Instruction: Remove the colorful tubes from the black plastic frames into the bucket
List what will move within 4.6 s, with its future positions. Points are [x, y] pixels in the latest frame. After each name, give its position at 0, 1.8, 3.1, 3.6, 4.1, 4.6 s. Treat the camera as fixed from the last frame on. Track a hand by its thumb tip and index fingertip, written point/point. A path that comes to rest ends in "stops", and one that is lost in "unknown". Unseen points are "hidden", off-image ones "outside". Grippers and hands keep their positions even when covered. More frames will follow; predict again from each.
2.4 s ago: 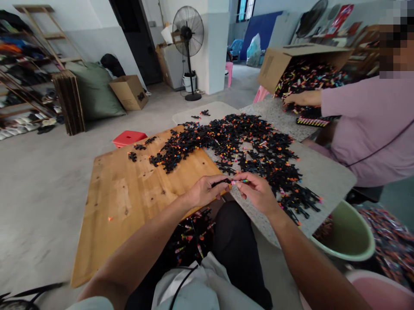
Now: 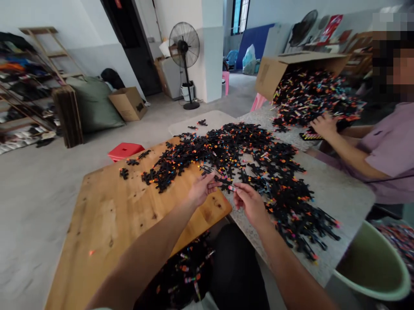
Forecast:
black plastic frame: hidden hidden [238, 171] [225, 182] [220, 192] [220, 194]
colorful tube: hidden hidden [250, 176] [240, 183] [232, 190] [233, 193]
left hand: [216, 172]/[216, 176] [177, 306]/[187, 291] [233, 177]/[241, 170] [227, 190]/[228, 184] [223, 199]/[220, 192] [222, 202]/[221, 193]
right hand: [237, 189]/[235, 187] [248, 164]/[245, 163] [247, 175]/[246, 179] [238, 183]/[234, 183] [230, 191]/[226, 188] [231, 191]/[228, 193]

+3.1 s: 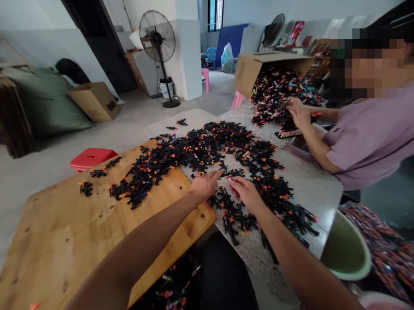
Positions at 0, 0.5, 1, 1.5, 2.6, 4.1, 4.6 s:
black plastic frame: [220, 175] [206, 193] [200, 205] [199, 208] [201, 221] [185, 241] [189, 242]
colorful tube: [232, 181] [221, 192] [212, 204] [213, 207] [216, 223] [203, 237] [205, 242]
left hand: [216, 183]/[223, 173] [208, 202]/[209, 194] [203, 215]/[200, 204] [202, 218]/[202, 205] [204, 233]/[201, 223] [192, 248]/[199, 242] [197, 247]/[196, 257]
right hand: [229, 180]/[228, 184] [220, 193]/[215, 192] [210, 205]/[206, 201] [211, 206]/[208, 206] [213, 224]/[209, 224] [200, 240]/[197, 233] [202, 246]/[200, 242]

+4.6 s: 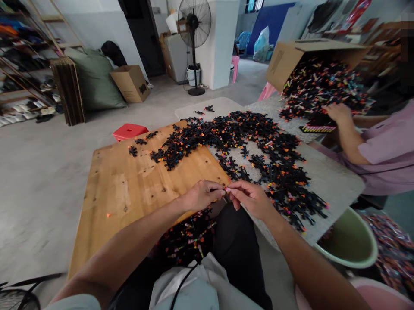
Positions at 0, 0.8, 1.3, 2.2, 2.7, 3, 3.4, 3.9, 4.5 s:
black plastic frame: hidden hidden hidden [256, 167] [253, 172] [253, 176] [266, 187] [272, 190] [271, 189]
colorful tube: hidden hidden hidden [282, 178] [273, 192] [283, 185] [283, 186] [289, 190] [285, 188]
left hand: [225, 192]/[222, 201] [189, 240]/[193, 243] [262, 202]/[267, 192] [262, 164]/[257, 171] [259, 164]/[256, 167] [258, 181]/[255, 172] [277, 196]/[275, 182] [281, 201]/[279, 186] [276, 198]/[273, 185]
right hand: [230, 190]/[226, 191] [268, 166]/[265, 169] [289, 192]/[290, 195] [278, 179]/[280, 179] [266, 190]/[269, 191] [276, 185]/[277, 185] [284, 186]/[278, 183] [292, 190]/[287, 187] [292, 186]/[281, 187]

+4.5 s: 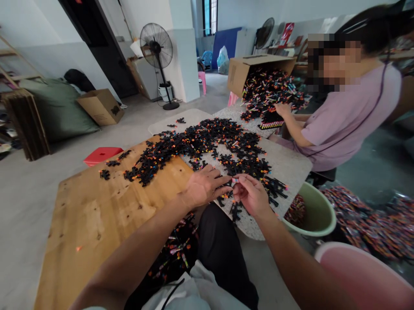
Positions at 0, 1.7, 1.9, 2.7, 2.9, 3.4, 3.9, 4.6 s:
black plastic frame: hidden hidden hidden [207, 145] [197, 149] [203, 169] [201, 170] [202, 176]
left hand: [230, 190]/[229, 179] [182, 252]/[184, 246] [185, 221]/[191, 214] [209, 146]/[211, 147] [200, 144]/[197, 147] [210, 174]/[211, 170] [204, 171]/[206, 178] [208, 178]/[212, 180]
right hand: [240, 177]/[234, 179] [238, 147]/[235, 147] [236, 145]/[235, 144] [242, 167]/[238, 168] [237, 165]/[234, 166] [209, 168]/[207, 167] [210, 169]/[210, 171] [211, 176]/[212, 175]

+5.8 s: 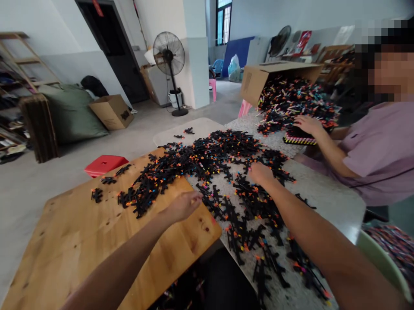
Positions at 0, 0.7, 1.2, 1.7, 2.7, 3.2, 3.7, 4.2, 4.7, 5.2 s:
black plastic frame: hidden [209, 180] [201, 207] [197, 226] [181, 250] hidden hidden hidden hidden hidden
colorful tube: hidden [215, 189] [217, 193] [214, 207] [203, 233] outside hidden hidden hidden hidden
black plastic frame: hidden hidden hidden hidden hidden hidden hidden hidden [196, 168] [194, 191]
colorful tube: hidden hidden hidden hidden hidden hidden hidden hidden [227, 183] [218, 202]
left hand: [201, 202]/[204, 201] [213, 175]/[213, 177] [208, 213]/[208, 213] [209, 243]/[208, 224] [191, 260]/[188, 250] outside outside/[152, 303] [177, 234]/[185, 226] [196, 176]/[202, 174] [199, 193]/[200, 190]
right hand: [246, 171]/[247, 171] [214, 190]/[214, 191] [214, 203]/[211, 203] [208, 225]/[202, 217] [190, 252]/[188, 248] [185, 299]/[180, 301] [209, 217]/[206, 220] [201, 166]/[202, 168] [224, 185]/[223, 188] [215, 203]/[213, 203]

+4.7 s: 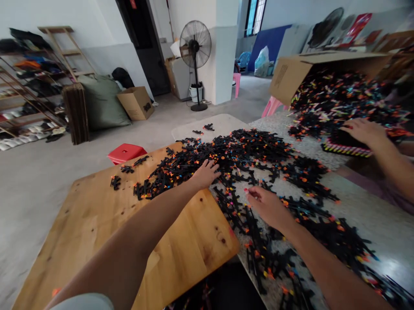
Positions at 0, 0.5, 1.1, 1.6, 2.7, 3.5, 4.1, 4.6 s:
black plastic frame: [214, 168] [212, 196] [203, 260] [205, 269] hidden hidden hidden hidden
colorful tube: [250, 192] [243, 216] [227, 265] [226, 270] hidden hidden hidden hidden
black plastic frame: hidden hidden hidden hidden hidden [248, 190] [237, 231] [232, 251]
colorful tube: hidden hidden hidden hidden hidden [277, 203] [252, 236] [249, 257]
left hand: [213, 177]/[220, 175] [219, 201]/[220, 196] [219, 274]/[218, 263] [218, 284]/[217, 269] unknown
right hand: [247, 194]/[245, 196] [240, 217]/[235, 215] [222, 276]/[217, 257] [219, 277]/[217, 269] [236, 171]/[239, 173] [277, 206]/[273, 202] [259, 245]/[246, 228] [256, 266]/[243, 244]

